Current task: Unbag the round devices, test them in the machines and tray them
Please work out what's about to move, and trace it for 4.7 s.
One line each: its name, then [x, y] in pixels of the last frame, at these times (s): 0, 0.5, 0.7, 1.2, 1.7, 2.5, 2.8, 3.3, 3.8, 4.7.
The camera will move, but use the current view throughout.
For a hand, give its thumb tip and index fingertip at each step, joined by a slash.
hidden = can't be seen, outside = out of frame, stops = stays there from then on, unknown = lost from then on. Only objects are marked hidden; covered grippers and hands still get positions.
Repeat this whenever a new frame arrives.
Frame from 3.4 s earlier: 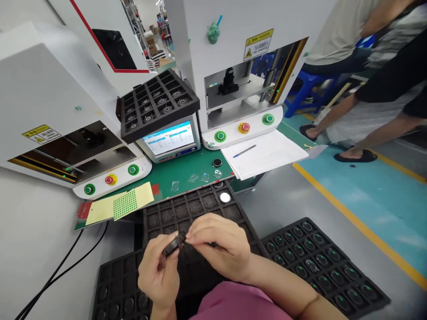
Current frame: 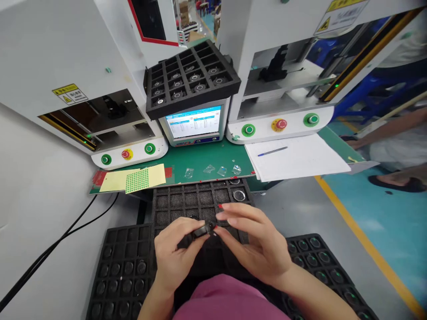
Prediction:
round black smartwatch body: hidden [194, 220] [194, 220] [194, 220] [194, 220] [194, 220] [194, 220] [194, 220] [194, 222] [184, 219]
round black smartwatch body: [203, 230] [168, 204] [178, 211] [189, 210] [197, 209] [201, 210] [239, 209] [248, 209] [245, 212] hidden
clear protective film: [237, 170] [237, 170] [237, 170] [231, 173] [203, 218] [202, 211] hidden hidden hidden hidden
clear protective film: [222, 171] [222, 171] [222, 171] [222, 171] [222, 171] [222, 171] [222, 171] [222, 171] [221, 170] [214, 219]
left hand: [205, 232]/[206, 227] [175, 206]/[170, 204] [184, 207]/[179, 207] [192, 206]/[192, 207] [188, 205]/[204, 202] [201, 209]/[203, 207] [234, 209]/[238, 208] [248, 217]/[253, 213] [193, 224]/[195, 218] [189, 216]/[193, 214]
right hand: [224, 226]/[223, 225] [241, 180]/[242, 176] [238, 156]/[240, 152] [233, 166]/[241, 155] [213, 211]/[226, 193] [236, 194]/[245, 188] [307, 195]/[318, 198] [311, 202]/[322, 204] [224, 162]/[225, 160] [220, 218]/[231, 197]

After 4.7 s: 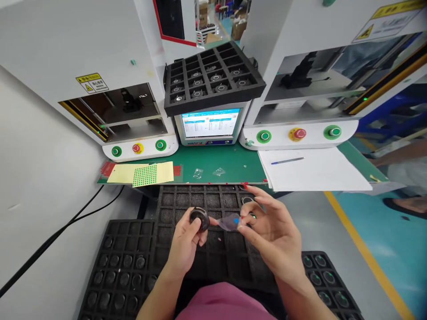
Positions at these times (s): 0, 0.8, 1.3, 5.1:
round black smartwatch body: [199, 219] [203, 223] [208, 217] [258, 244]
clear protective film: [229, 222] [232, 217] [221, 218] hidden
left hand: [203, 216]/[205, 215] [208, 214]/[204, 213] [208, 214]/[210, 210] [131, 254]/[136, 250]
right hand: [239, 222]/[255, 201] [243, 218]/[262, 200] [228, 219]/[244, 200] [238, 224]/[248, 212]

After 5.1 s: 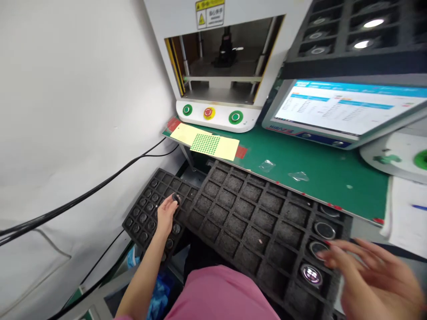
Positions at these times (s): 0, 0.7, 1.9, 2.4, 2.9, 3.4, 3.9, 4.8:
round black smartwatch body: [175, 198] [260, 228] [240, 214] stops
round black smartwatch body: hidden hidden [174, 202] [192, 205] [220, 210] [276, 218] [278, 216] [303, 248]
clear protective film: hidden [292, 250] [331, 181] stops
clear protective film: hidden hidden hidden hidden hidden [401, 235] [389, 192] [387, 194]
left hand: [177, 198]/[178, 196] [256, 227]/[262, 221] [180, 200]/[177, 198] unknown
right hand: [324, 240]/[349, 236] [317, 239]/[353, 218] unknown

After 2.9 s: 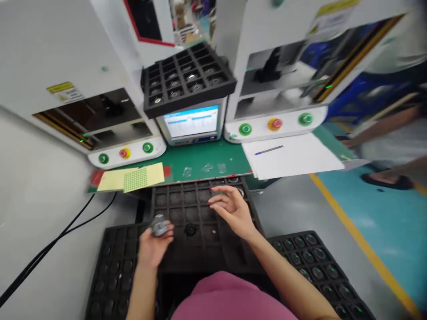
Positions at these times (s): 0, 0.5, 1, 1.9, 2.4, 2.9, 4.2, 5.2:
round black smartwatch body: [165, 244] [191, 225] [190, 223] [186, 245] [184, 251] [190, 259] [189, 250] [194, 251]
clear protective film: hidden [230, 194] [231, 168] [225, 172] stops
right hand: [213, 206]/[217, 193] [225, 187]/[233, 172] [224, 162]/[227, 153] [203, 221]/[211, 205] [204, 228]/[217, 212] [204, 231]/[224, 209] [210, 240]/[221, 211] [195, 259]/[201, 219]

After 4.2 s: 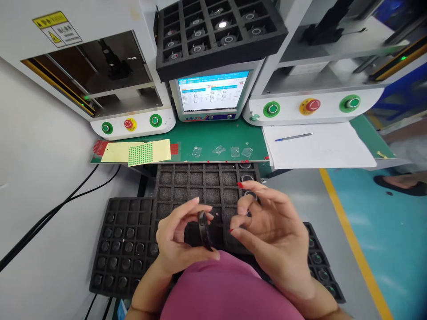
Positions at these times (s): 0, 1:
round black smartwatch body: [205, 231] [213, 234]
left hand: [222, 267]/[201, 204] [230, 264]/[215, 214]
right hand: [231, 224]/[257, 195] [215, 243]/[224, 201]

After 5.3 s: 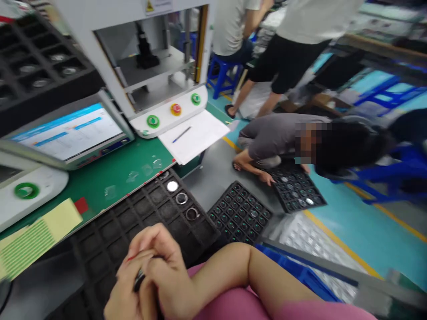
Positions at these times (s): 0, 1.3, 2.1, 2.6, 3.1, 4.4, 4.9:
round black smartwatch body: hidden [141, 267] [114, 305] outside outside [114, 317] outside
round black smartwatch body: [139, 280] [132, 273] [132, 273] [132, 273] [132, 273] [132, 273] hidden
left hand: [145, 267]/[152, 254] [140, 268]/[140, 262] [139, 313]/[102, 293] outside/[96, 304] outside/[103, 297] outside/[108, 295] outside/[97, 307]
right hand: [139, 268]/[142, 253] [151, 240]/[162, 230] [115, 313]/[121, 262] [117, 302]/[132, 268] outside/[130, 288] outside/[133, 275] outside/[110, 289]

